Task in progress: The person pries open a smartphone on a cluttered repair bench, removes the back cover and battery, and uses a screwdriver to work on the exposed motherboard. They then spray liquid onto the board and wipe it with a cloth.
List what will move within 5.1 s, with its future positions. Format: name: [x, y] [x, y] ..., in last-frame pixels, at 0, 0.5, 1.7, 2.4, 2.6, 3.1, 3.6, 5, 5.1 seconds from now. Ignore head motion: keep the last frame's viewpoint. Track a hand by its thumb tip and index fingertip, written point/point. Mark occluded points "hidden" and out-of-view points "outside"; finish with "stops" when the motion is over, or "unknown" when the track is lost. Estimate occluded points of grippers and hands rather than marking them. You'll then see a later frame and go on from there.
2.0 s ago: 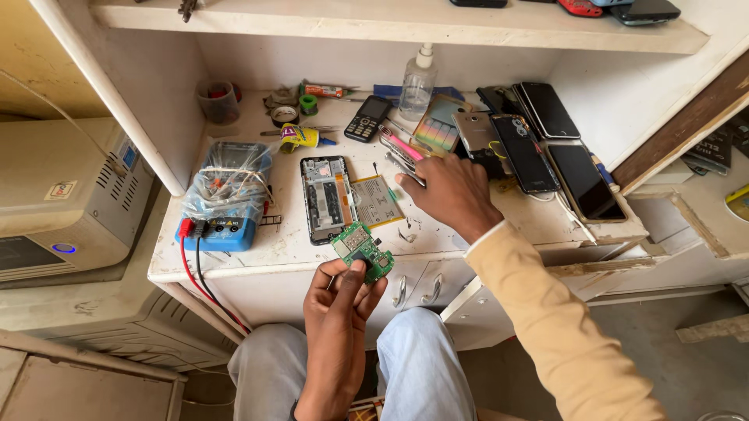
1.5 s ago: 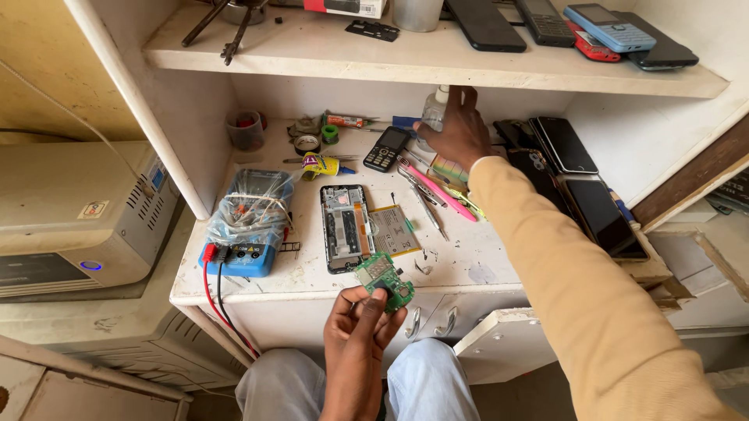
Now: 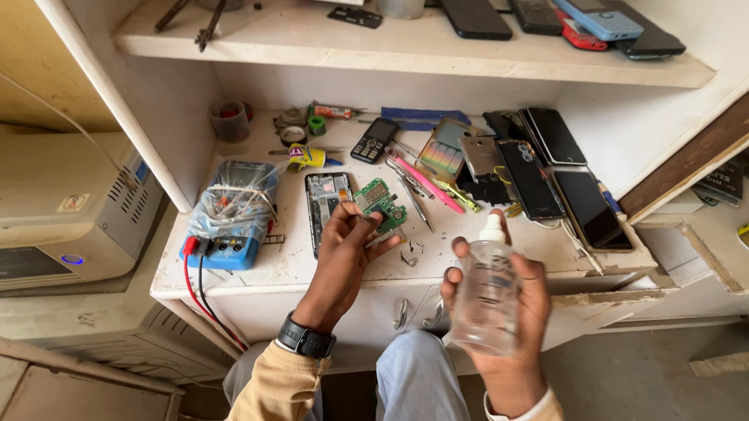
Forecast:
green circuit board: [380, 205] [393, 211] [404, 205] stops
clear spray bottle: [487, 290] [475, 318] [472, 264] [468, 283] [474, 296] [513, 379] [526, 416] [487, 313] [497, 322]
left hand: [371, 217]/[367, 217] [386, 222]/[378, 219] [397, 216]/[399, 195] [398, 217]/[400, 195] [398, 217]/[398, 195] stops
right hand: [520, 256]/[491, 217] [502, 288]/[462, 233] [448, 267]/[476, 223] [443, 287]/[475, 243] [445, 296]/[482, 256] [474, 366]/[532, 347] [485, 389]/[550, 383] [456, 311]/[498, 274] [461, 315]/[510, 281]

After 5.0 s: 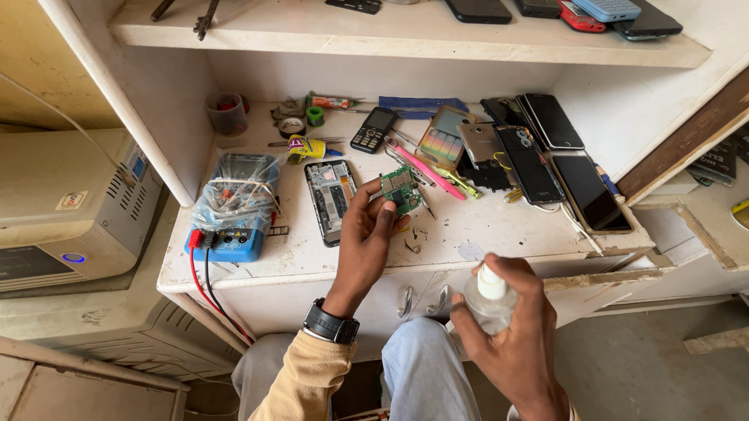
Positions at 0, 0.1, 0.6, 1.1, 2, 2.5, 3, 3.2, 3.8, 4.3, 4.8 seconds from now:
clear spray bottle: [489, 298] [499, 306] [564, 235] [497, 196] stops
small beige cloth: [288, 109] [288, 109] [288, 109] [288, 109] [288, 109] [288, 109] [288, 107] [288, 106] [294, 85] [364, 194] [370, 208]
left hand: [391, 204]/[392, 182] [392, 205]/[392, 182] [385, 204]/[381, 180] [387, 202]/[383, 177] [383, 206]/[376, 181] [388, 209]/[379, 178] [318, 108]/[315, 93] [308, 106]/[300, 74] [323, 84]/[316, 86] [356, 162]/[352, 150] [356, 191]/[361, 184]
right hand: [458, 297]/[499, 259] [463, 301]/[511, 265] [541, 235]/[638, 200] [468, 197]/[546, 159] [388, 221]/[442, 161] [390, 216]/[439, 164] [400, 212]/[458, 167] [398, 215]/[455, 169] stops

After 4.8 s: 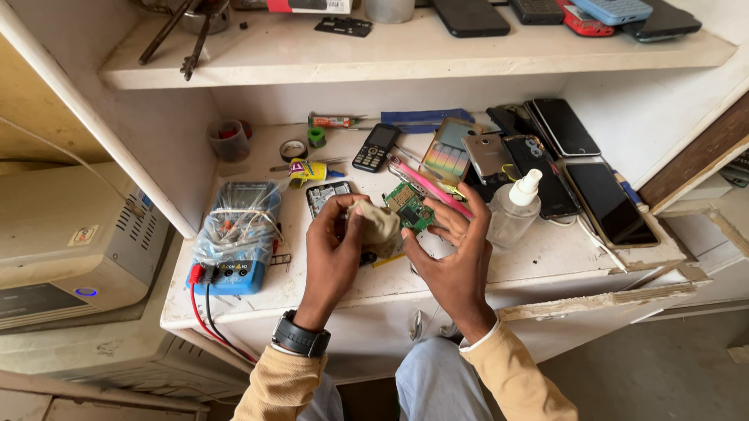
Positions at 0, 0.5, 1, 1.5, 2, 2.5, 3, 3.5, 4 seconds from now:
green circuit board: [408, 208] [410, 209] [414, 209] [384, 202] [371, 204] [364, 198] [373, 204] [372, 188] [373, 187]
small beige cloth: [377, 227] [387, 231] [389, 229] [392, 239] [392, 239] [417, 212] [413, 206] [389, 199] [390, 187]
left hand: [362, 210]/[367, 201] [365, 229]/[382, 222] [379, 219]/[388, 212] [371, 216]/[380, 239] [362, 210]/[374, 233] [353, 206]/[373, 224] [367, 209]/[380, 214] [370, 201]/[380, 206] [377, 197]/[380, 201]
right hand: [405, 234]/[460, 183] [409, 237]/[462, 187] [410, 235]/[467, 188] [381, 231]/[435, 175] [393, 233]/[403, 206] [441, 216]/[436, 201] [417, 209]/[433, 191] [379, 210]/[379, 193] [385, 200]/[388, 188]

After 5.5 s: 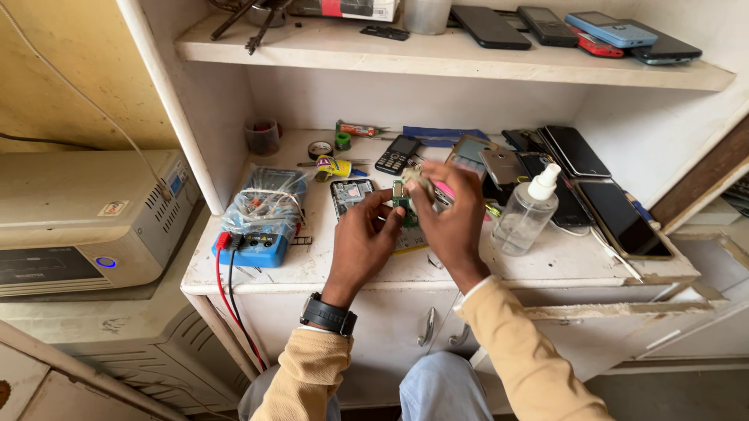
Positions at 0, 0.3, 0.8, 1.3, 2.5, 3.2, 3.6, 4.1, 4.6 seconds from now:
green circuit board: [404, 205] [401, 206] [397, 203] [398, 209] [398, 199] [397, 197] [398, 197] [393, 196] [389, 190]
small beige cloth: [418, 182] [415, 189] [412, 188] [415, 194] [433, 176] [423, 193] [427, 195] [422, 194] [428, 200]
left hand: [402, 210]/[395, 195] [401, 213]/[394, 197] [399, 212]/[391, 195] [398, 215]/[393, 198] [394, 209]/[389, 199] [394, 208]/[391, 199] [395, 210]/[391, 200] [392, 208]/[384, 201] [382, 203]/[375, 201]
right hand: [410, 184]/[420, 169] [407, 194]/[408, 180] [407, 198]/[405, 185] [403, 195]/[407, 180] [441, 173]/[445, 164] [434, 182]/[429, 169] [419, 187]/[414, 176] [414, 198]/[417, 177] [411, 201]/[414, 185]

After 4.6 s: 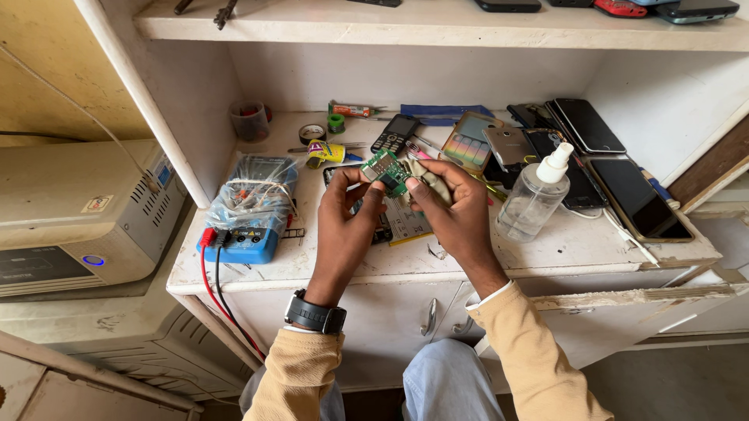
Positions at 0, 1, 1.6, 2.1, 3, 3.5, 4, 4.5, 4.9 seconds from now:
small beige cloth: [428, 181] [414, 173] [413, 169] [410, 171] [443, 160] [399, 179] stops
left hand: [380, 186]/[372, 184] [377, 185]/[377, 184] [376, 183]/[373, 186] [378, 185]/[380, 178] [370, 182]/[371, 179] [376, 186]/[378, 180] [378, 190]/[382, 184] [380, 197]/[383, 197] [384, 198]/[386, 191]
right hand: [410, 183]/[413, 166] [409, 181]/[414, 170] [416, 181]/[422, 168] [406, 184]/[408, 170] [447, 164]/[448, 154] [396, 188]/[398, 170] [400, 192]/[397, 175] [400, 188]/[409, 169] [402, 188]/[404, 171]

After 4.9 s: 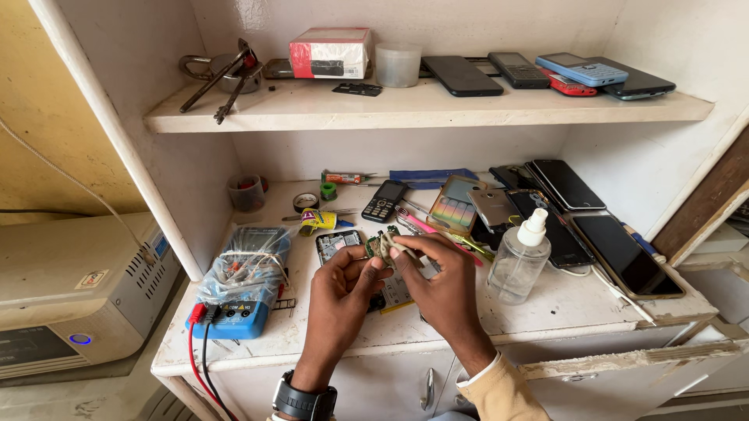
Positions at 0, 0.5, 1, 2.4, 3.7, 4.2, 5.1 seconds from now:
left hand: [377, 264]/[379, 256] [374, 258]/[378, 246] stops
right hand: [393, 254]/[395, 237] [394, 253]/[397, 231] [394, 255]/[395, 241] [387, 261]/[390, 248] [394, 265]/[379, 252] [394, 270]/[380, 245] [392, 263]/[390, 239]

